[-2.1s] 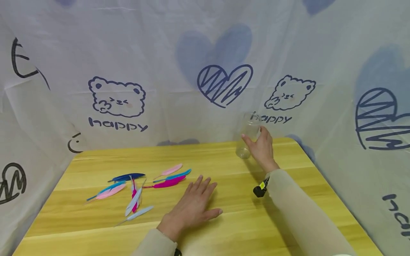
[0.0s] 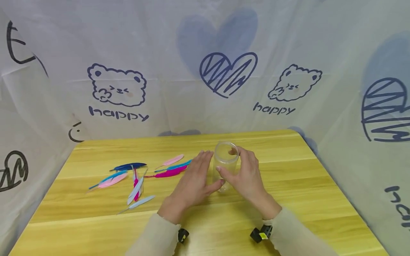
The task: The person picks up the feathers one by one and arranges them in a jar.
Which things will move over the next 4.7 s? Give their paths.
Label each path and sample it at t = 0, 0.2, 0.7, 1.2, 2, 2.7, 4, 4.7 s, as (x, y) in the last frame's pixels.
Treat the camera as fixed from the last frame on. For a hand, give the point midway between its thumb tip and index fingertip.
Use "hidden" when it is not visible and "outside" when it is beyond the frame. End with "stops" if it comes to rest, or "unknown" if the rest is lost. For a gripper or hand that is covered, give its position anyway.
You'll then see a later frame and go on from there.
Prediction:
clear jar: (224, 166) (221, 171) (217, 178) (218, 180) (217, 183) (217, 183) stops
left hand: (216, 164) (213, 166) (211, 174) (205, 184) (200, 195) (179, 193) (139, 196) (140, 199)
right hand: (222, 158) (219, 163) (215, 170) (215, 170) (215, 172) (216, 171) (219, 172) (220, 170)

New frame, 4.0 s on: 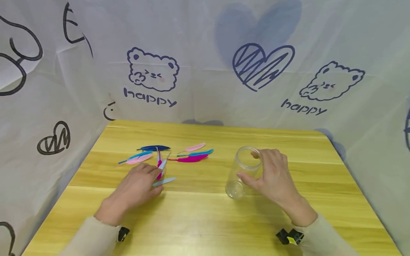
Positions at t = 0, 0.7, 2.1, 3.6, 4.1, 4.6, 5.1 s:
pale blue feather: (161, 183) (161, 183) (163, 181) (193, 179) (194, 178) (198, 178) (200, 175)
left hand: (162, 177) (163, 180) (158, 181) (188, 168) (187, 173) (193, 172) (192, 173)

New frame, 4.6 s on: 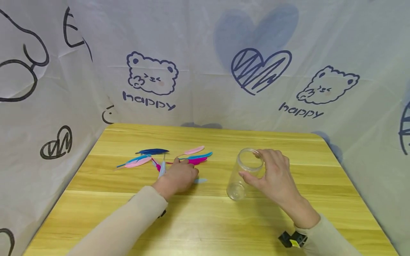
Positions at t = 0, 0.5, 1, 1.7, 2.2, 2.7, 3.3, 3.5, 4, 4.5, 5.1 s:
pale blue feather: (197, 181) (199, 178) (197, 178) (193, 177) (193, 176) (194, 174) (200, 172) (202, 168) (204, 156) (207, 146) (218, 134)
left hand: (192, 175) (191, 176) (188, 174) (185, 173) (187, 176) (188, 173) (193, 169) (194, 165) (196, 158) (200, 148) (212, 138)

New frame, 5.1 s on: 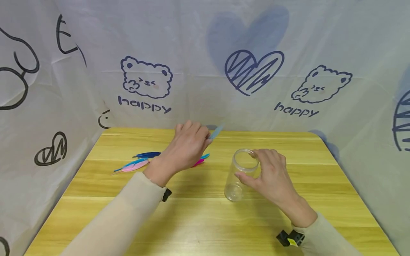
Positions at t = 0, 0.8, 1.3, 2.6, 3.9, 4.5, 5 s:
pale blue feather: (213, 136) (232, 135) (247, 134) (256, 151) (238, 185) stops
left hand: (207, 140) (225, 137) (237, 139) (245, 153) (234, 146) (190, 145) (167, 154)

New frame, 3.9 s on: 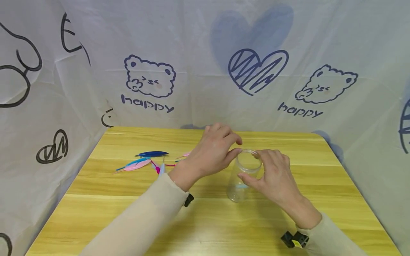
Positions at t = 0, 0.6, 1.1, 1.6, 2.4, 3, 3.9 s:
magenta feather: (188, 162) (188, 162) (188, 162) (195, 162) (197, 181) (193, 182) (193, 182)
turquoise feather: (196, 155) (196, 155) (196, 155) (196, 155) (196, 155) (202, 154) (202, 166)
left hand: (237, 146) (193, 144) (169, 154) (192, 166) (198, 184) (195, 161) (193, 159)

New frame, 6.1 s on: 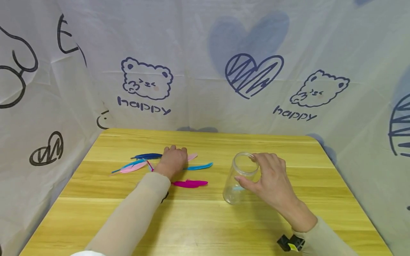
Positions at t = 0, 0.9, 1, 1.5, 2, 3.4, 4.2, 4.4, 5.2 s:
small light pink feather: (190, 157) (189, 158) (189, 158) (191, 159) (191, 158) (209, 137) (221, 133) (231, 133) (252, 139)
left hand: (182, 158) (181, 155) (181, 154) (181, 153) (183, 151) (202, 140) (217, 137) (224, 139) (241, 142)

